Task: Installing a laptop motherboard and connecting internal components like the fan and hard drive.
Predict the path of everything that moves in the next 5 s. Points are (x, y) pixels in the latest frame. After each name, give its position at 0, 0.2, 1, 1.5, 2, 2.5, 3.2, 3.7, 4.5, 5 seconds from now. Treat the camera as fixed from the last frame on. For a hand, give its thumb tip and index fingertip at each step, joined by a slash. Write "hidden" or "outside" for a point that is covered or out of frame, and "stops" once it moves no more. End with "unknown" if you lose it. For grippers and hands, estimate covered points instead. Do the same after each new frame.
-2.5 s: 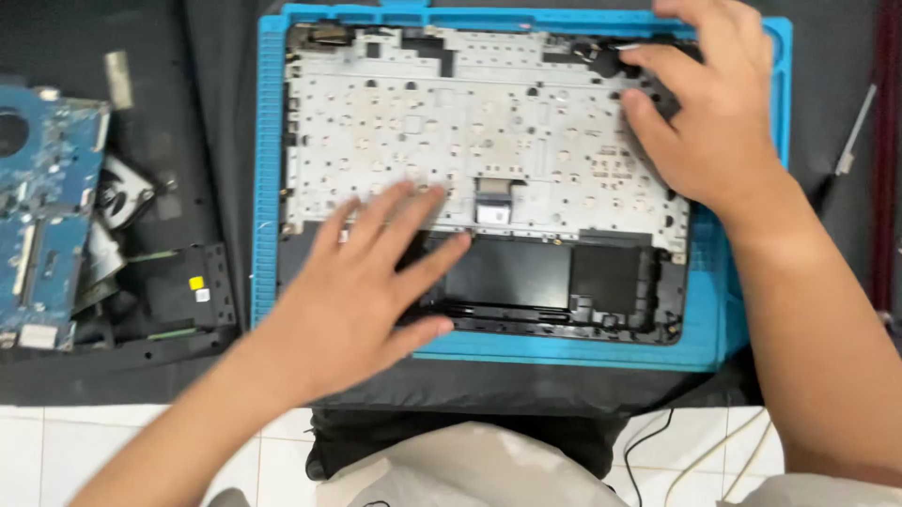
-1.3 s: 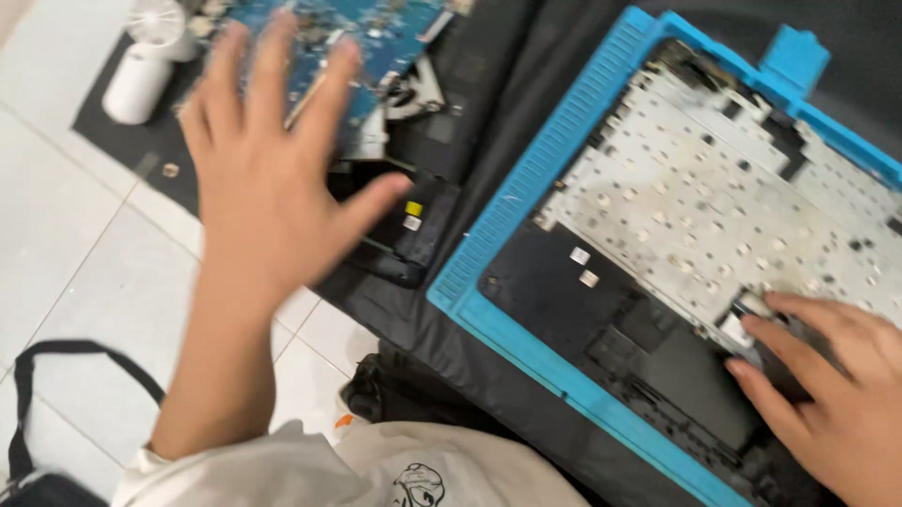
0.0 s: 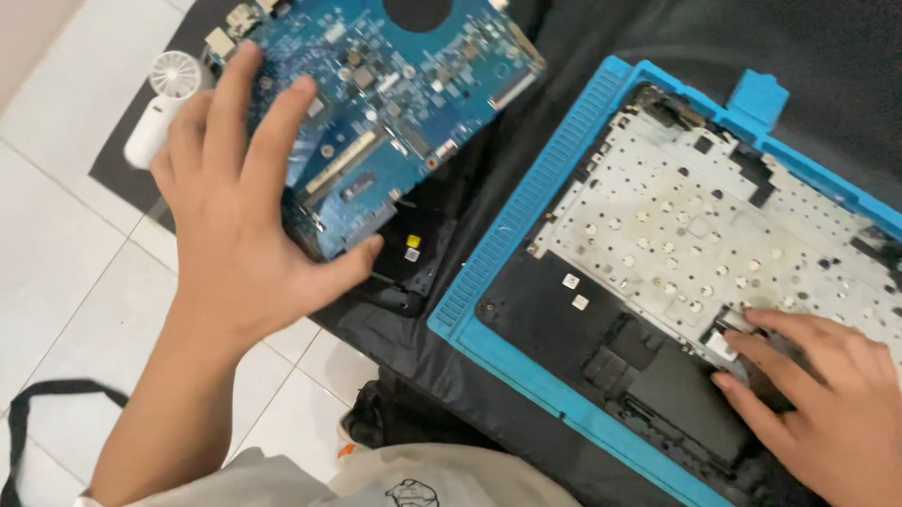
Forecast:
blue laptop motherboard: (369, 99) (647, 236) (744, 367) (753, 322) (780, 280) (800, 270) (756, 273) (728, 262) (731, 262) (736, 258)
left hand: (381, 246)/(311, 93) (534, 345)/(620, 226) (629, 398)/(763, 354) (629, 245)/(658, 184) (618, 234)/(648, 191) (642, 274)/(684, 232) (646, 209)/(661, 193) (643, 196)/(648, 168) (625, 134)/(634, 154) (613, 133)/(622, 150)
right hand: (720, 382)/(733, 341) (787, 405)/outside (886, 423)/(894, 387) (898, 393)/(898, 375) outside (873, 375)/outside (858, 381)/outside (783, 400)/(818, 361) (767, 406)/(811, 348) (772, 408)/(816, 350)

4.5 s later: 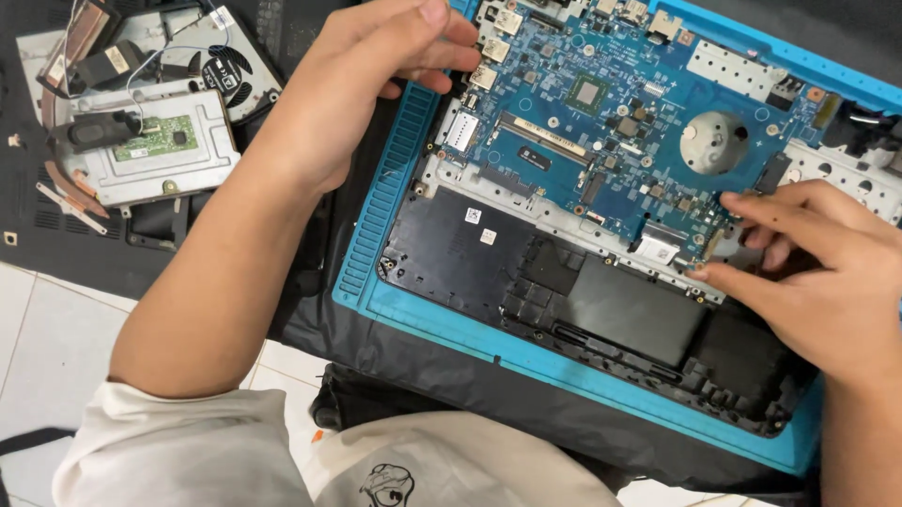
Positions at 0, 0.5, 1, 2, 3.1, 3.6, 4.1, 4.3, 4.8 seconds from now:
blue laptop motherboard: (629, 127) (632, 121) (625, 121) (622, 117) stops
keyboard ribbon cable with white label: (658, 245) (658, 245) (658, 245) (658, 245) (658, 245) (658, 245) (658, 245) (658, 245) (676, 256)
left hand: (430, 8)/(472, 33) (419, 11)/(459, 33) (420, 13)/(456, 33) (403, 4)/(446, 43) (455, 46)/(462, 69) (499, 134)/(485, 36) (517, 156)/(499, 30) (512, 154)/(510, 45) (619, 349)/(658, 241)
right hand: (703, 266)/(730, 193) (707, 267)/(735, 194) (695, 267)/(723, 192) (694, 268)/(713, 195) (698, 256)/(730, 201) (713, 270)/(732, 207) (664, 299)/(679, 225) (673, 285)/(688, 227) (679, 298)/(688, 258)

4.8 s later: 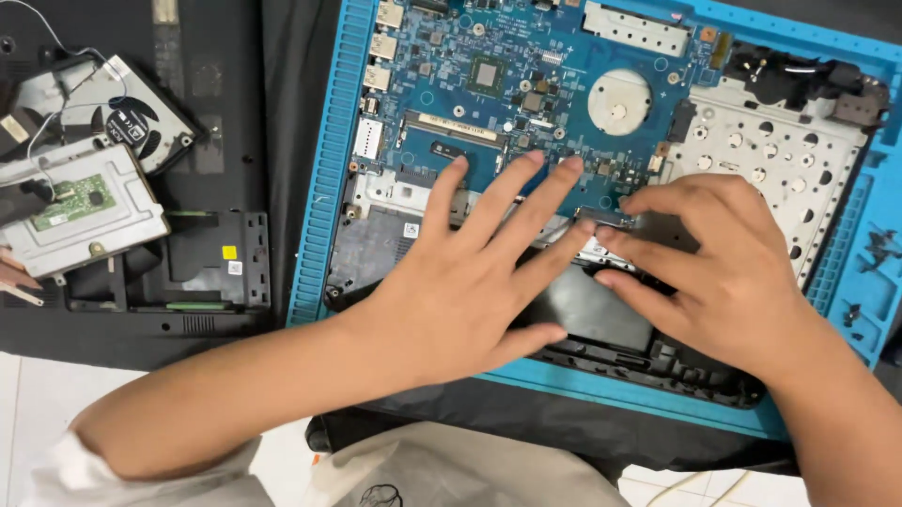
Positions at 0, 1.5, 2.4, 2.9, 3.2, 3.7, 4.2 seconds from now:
left hand: (559, 339)/(577, 226) (552, 339)/(562, 242) (555, 333)/(546, 236) (554, 363)/(552, 232) (535, 281)/(543, 205) (535, 247)/(540, 229) (547, 233)/(541, 225)
right hand: (613, 277)/(611, 237) (615, 250)/(630, 238) (623, 260)/(642, 247) (613, 255)/(621, 245) (627, 232)/(636, 226) (628, 231)/(621, 220) (627, 230)/(619, 222)

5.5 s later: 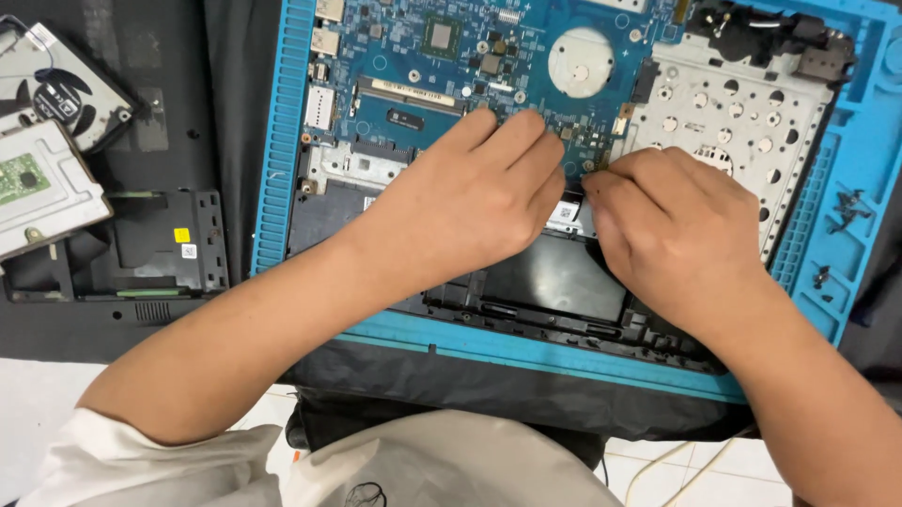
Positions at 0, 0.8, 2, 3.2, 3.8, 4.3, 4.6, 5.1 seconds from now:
left hand: (526, 196)/(523, 178) (528, 195)/(523, 183) (534, 230)/(531, 208) (536, 214)/(536, 191) (546, 218)/(545, 184) (531, 200)/(524, 192) (532, 200)/(510, 198) (527, 199)/(518, 187)
right hand: (604, 193)/(593, 187) (602, 196)/(595, 191) (585, 227)/(586, 213) (593, 226)/(600, 207) (589, 218)/(603, 197) (595, 202)/(597, 191) (593, 204)/(591, 195) (600, 198)/(604, 203)

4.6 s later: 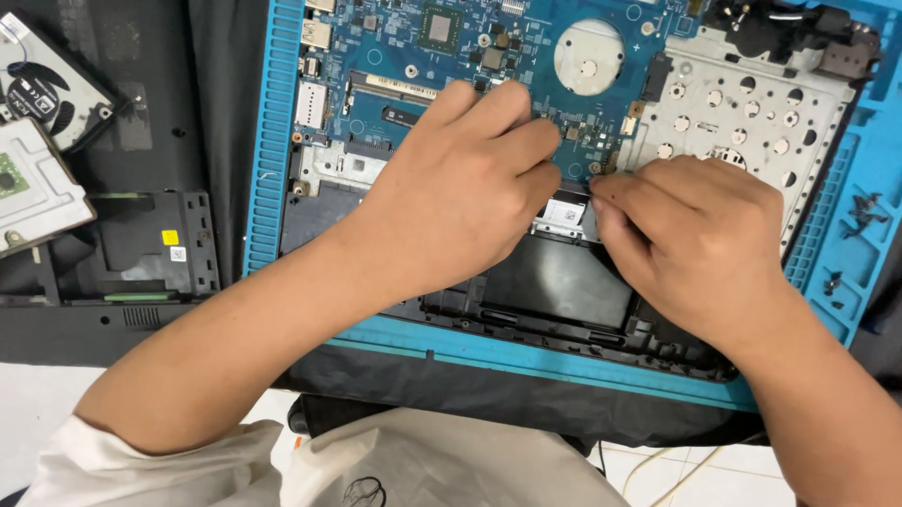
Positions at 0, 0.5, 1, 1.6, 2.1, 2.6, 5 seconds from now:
left hand: (535, 198)/(512, 196) (530, 198)/(521, 185) (530, 190)/(518, 184) (536, 197)/(516, 188) (539, 222)/(534, 201) (542, 226)/(532, 208) (534, 250)/(564, 207)
right hand: (600, 203)/(598, 194) (608, 197)/(612, 202) (616, 199)/(613, 193) (608, 200)/(611, 198) (586, 245)/(589, 210) (589, 241)/(594, 221) unknown

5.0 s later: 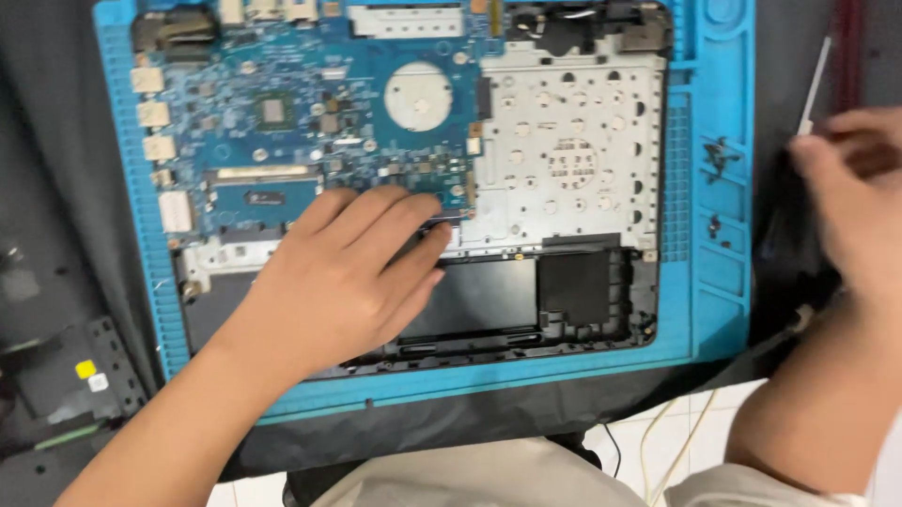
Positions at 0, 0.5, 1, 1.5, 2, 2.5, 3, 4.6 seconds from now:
thin screwdriver with black handle: (802, 132) (802, 132) (802, 132) (802, 132) (802, 132) (802, 132) (813, 171) hidden
left hand: (426, 278)/(437, 233) (432, 271)/(440, 232) (441, 271)/(449, 234) (442, 267)/(453, 230) (444, 266)/(452, 232) (451, 292)/(456, 235) (569, 304)/(571, 224) (424, 254)/(438, 208)

